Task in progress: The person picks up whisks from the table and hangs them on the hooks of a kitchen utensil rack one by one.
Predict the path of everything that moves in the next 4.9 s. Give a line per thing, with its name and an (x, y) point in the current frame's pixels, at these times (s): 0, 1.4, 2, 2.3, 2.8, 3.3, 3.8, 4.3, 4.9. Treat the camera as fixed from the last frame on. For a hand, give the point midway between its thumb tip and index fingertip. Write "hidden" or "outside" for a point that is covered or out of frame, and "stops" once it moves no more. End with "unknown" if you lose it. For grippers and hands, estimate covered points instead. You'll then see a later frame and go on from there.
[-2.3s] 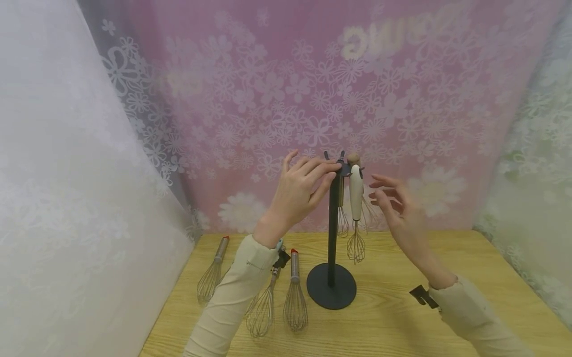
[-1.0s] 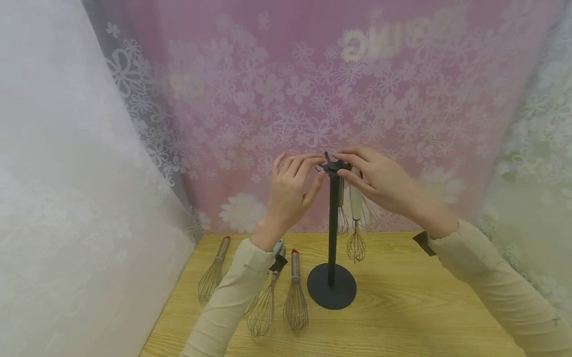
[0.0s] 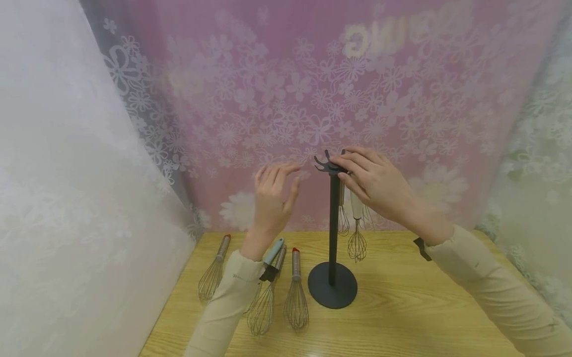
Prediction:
steel whisk with red tip: (297, 289) (297, 289) (297, 289) (297, 289) (297, 289) (297, 288) (297, 285) (295, 281) (294, 272)
left hand: (306, 172) (306, 229) (304, 245) (303, 249) (301, 257) (302, 263) (304, 259) (302, 251) (298, 241)

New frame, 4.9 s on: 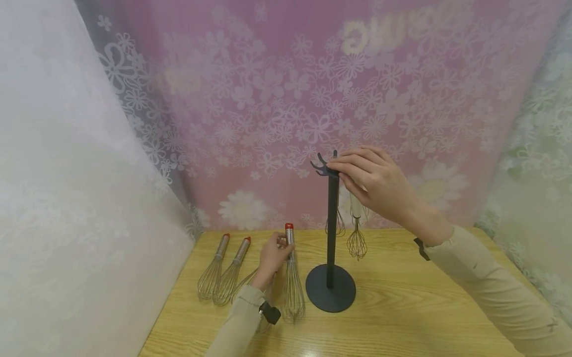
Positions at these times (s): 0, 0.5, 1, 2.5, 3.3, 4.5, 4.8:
steel whisk with red tip: (293, 272) (293, 269) (292, 256) (296, 230) (302, 210) (302, 170) (303, 170)
left hand: (297, 240) (298, 236) (299, 228) (304, 207) (312, 186) (314, 166) (313, 165)

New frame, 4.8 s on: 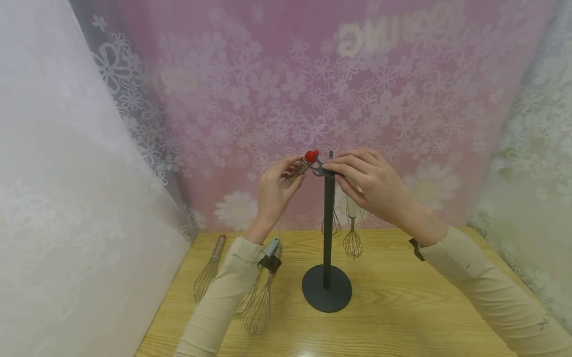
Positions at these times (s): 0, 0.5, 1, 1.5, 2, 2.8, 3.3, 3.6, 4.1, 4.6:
steel whisk with red tip: (299, 171) (300, 171) (304, 175) (306, 188) (311, 200) (316, 204) stops
left hand: (309, 166) (310, 167) (314, 171) (317, 176) (322, 178) (325, 182) (321, 181) (317, 180) (305, 190) (295, 204)

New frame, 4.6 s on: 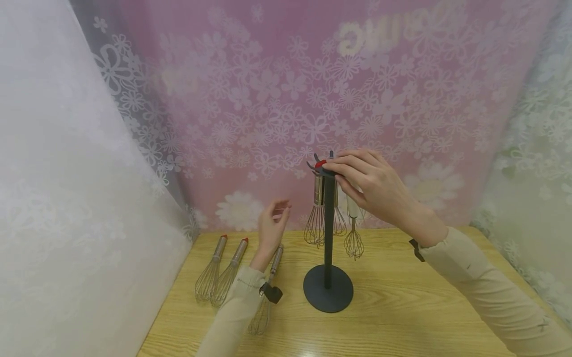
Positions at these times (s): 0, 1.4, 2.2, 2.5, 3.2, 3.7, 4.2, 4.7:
all-steel whisk with hanging loop: (270, 282) (270, 282) (270, 282) (270, 282) (274, 283) (273, 280) (272, 274) (277, 265)
left hand: (296, 204) (282, 236) (282, 247) (283, 253) (289, 264) (287, 255) (288, 246) (293, 237)

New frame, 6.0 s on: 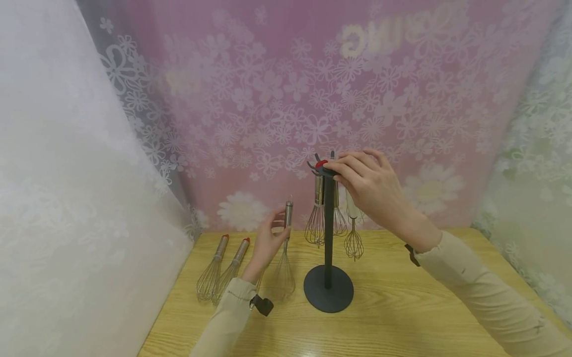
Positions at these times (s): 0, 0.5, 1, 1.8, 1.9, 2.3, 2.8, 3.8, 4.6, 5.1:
all-steel whisk with hanging loop: (286, 248) (288, 241) (290, 237) (293, 231) (294, 230) (296, 223) (298, 216) (305, 223) (312, 220) (311, 219)
left hand: (296, 217) (297, 212) (298, 208) (302, 202) (302, 201) (305, 196) (308, 189) (317, 195) stops

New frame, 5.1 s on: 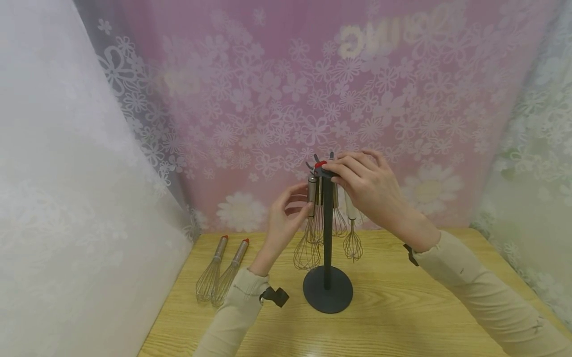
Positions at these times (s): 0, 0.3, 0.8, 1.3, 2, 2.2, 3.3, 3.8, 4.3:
left hand: (316, 194) (310, 193) (296, 195) (286, 199) (282, 211) (282, 215) (278, 241) stops

